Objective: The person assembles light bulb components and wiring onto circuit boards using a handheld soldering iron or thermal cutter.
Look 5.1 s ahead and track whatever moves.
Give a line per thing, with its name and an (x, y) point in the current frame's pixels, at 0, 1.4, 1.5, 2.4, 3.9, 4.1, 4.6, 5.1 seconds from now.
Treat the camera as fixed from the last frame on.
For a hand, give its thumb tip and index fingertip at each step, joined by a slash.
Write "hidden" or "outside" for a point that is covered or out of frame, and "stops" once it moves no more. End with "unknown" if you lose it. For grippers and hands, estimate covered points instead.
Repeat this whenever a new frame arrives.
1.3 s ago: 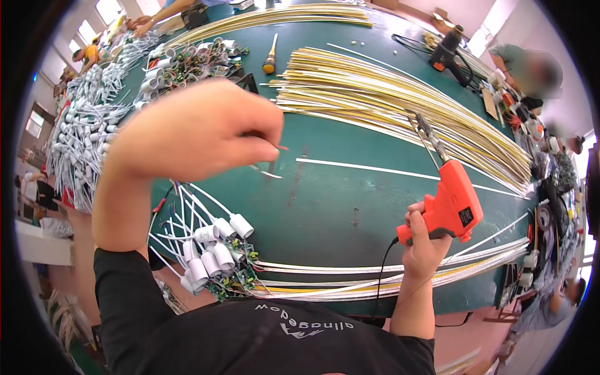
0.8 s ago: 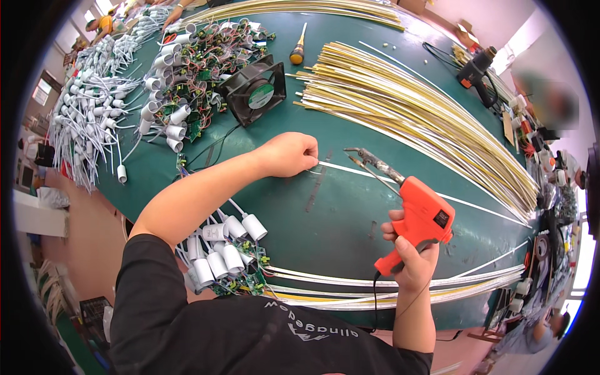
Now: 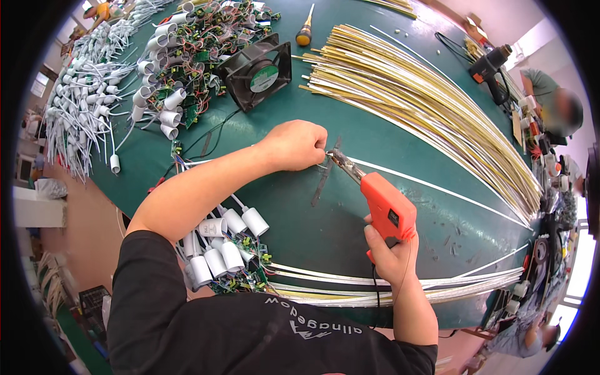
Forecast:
orange soldering gun: (388, 208) hidden hidden (419, 210) (399, 210) (407, 212) (410, 211) (397, 207)

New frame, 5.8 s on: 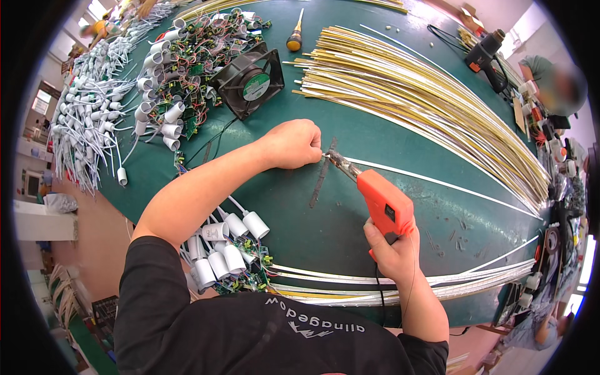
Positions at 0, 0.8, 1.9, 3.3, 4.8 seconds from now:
orange soldering gun: (385, 203) (406, 205) (424, 205) (455, 227) (523, 247)
white LED strip: (441, 184) (441, 184) (441, 184) (459, 191) (378, 277)
white socket with wired circuit board: hidden hidden hidden (267, 159) (261, 228)
left hand: (314, 153)/(310, 151) (314, 154)/(308, 155) (316, 153)/(311, 150) (324, 163)/(318, 154) (379, 191)/(386, 177)
right hand: (366, 228)/(377, 208) (383, 228)/(393, 202) (400, 228)/(413, 197) (429, 249)/(444, 216) (510, 254)/(518, 229)

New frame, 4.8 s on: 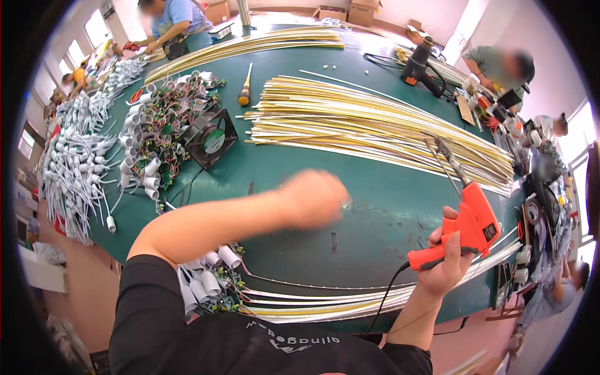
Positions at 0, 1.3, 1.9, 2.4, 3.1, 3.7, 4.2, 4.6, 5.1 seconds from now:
orange soldering gun: (473, 221) (499, 243) (524, 295) (512, 267) (500, 242) (496, 240) (496, 236) (488, 230) (490, 228)
white LED strip: hidden hidden (420, 173) (417, 221) (380, 219) (380, 200) (376, 200) (364, 202) (418, 209)
left hand: (329, 213)/(334, 200) (188, 70)/(189, 78) (275, 209)/(271, 209) (289, 214)/(286, 215) (263, 216)/(260, 213) (267, 187)/(267, 184) (280, 194)/(275, 187) (288, 191)/(279, 185) (135, 158)/(131, 150)
right hand: (458, 232)/(465, 208) (481, 252)/(493, 225) (510, 310)/(524, 275) (501, 275)/(507, 243) (488, 253)/(490, 224) (485, 248)/(485, 221) (486, 246)/(485, 222) (479, 236)/(489, 214) (476, 237)/(482, 214)

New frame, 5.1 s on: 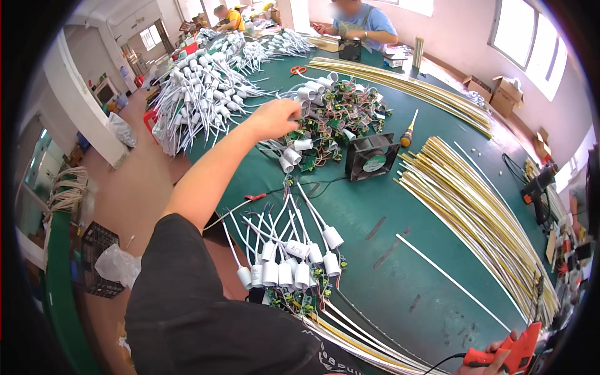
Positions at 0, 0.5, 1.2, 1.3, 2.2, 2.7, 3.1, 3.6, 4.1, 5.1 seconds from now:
orange soldering gun: (520, 349) (515, 349) (463, 304) (467, 305) (456, 307) (491, 316) (472, 308) (481, 312) (489, 314) (486, 312)
white socket with wired circuit board: hidden (290, 126) (440, 299) (440, 297) (409, 298) (409, 307) (430, 309) (417, 304) (418, 310) (407, 326)
left hand: (295, 128)/(295, 118) (286, 133)/(287, 125) (431, 299)/(445, 292) (428, 299)/(441, 290) (443, 296)/(442, 301) (438, 303)/(443, 303) (450, 286)/(452, 273) (439, 295)/(451, 289) (448, 298)/(445, 297) (445, 313)/(438, 321)
right hand: (510, 350)/(521, 337) (509, 350)/(528, 332) (431, 304)/(469, 291) (436, 304)/(454, 291) (433, 305)/(459, 293) (461, 306)/(474, 301) (444, 304)/(457, 298) (454, 308)/(469, 301) (462, 311)/(475, 302) (457, 310)/(468, 298)

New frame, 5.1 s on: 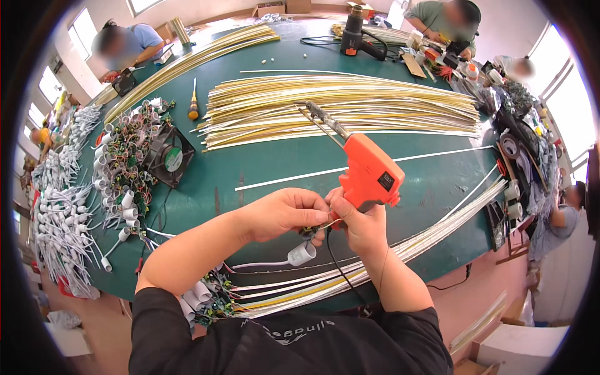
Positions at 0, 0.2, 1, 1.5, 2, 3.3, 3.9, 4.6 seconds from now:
orange soldering gun: (370, 172) (382, 168) (391, 179) (324, 189) (298, 202) (306, 201) (311, 204) (305, 205)
white socket with wired circuit board: (302, 253) (299, 230) (188, 204) (207, 217) (209, 218) (208, 217) (204, 216) hidden
left hand: (323, 212)/(327, 223) (319, 193)/(319, 201) (189, 190)/(181, 190) (234, 193)/(232, 196) (233, 196)/(231, 198) (232, 197)/(230, 199) (231, 196)/(230, 198) (233, 202)/(230, 201)
right hand: (334, 200)/(339, 178) (350, 187)/(354, 169) (350, 205)/(365, 168) (313, 218)/(313, 191) (292, 229)/(288, 213) (295, 230)/(294, 206) stops

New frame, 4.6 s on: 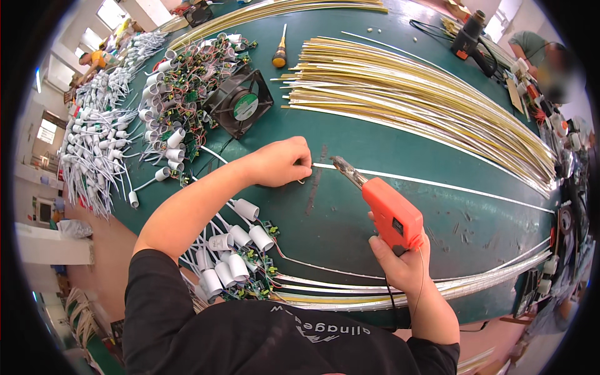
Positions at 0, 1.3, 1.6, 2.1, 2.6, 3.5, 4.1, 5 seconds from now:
orange soldering gun: (393, 214) (375, 205) (374, 205) (385, 206) (389, 211) (393, 214) (390, 212) (379, 206)
right hand: (375, 240)/(381, 210) (358, 233)/(368, 208) (357, 233)/(368, 208) (369, 230)/(374, 202) (373, 235)/(379, 206) (376, 239)/(384, 209) (374, 238)/(382, 208) (364, 232)/(371, 210)

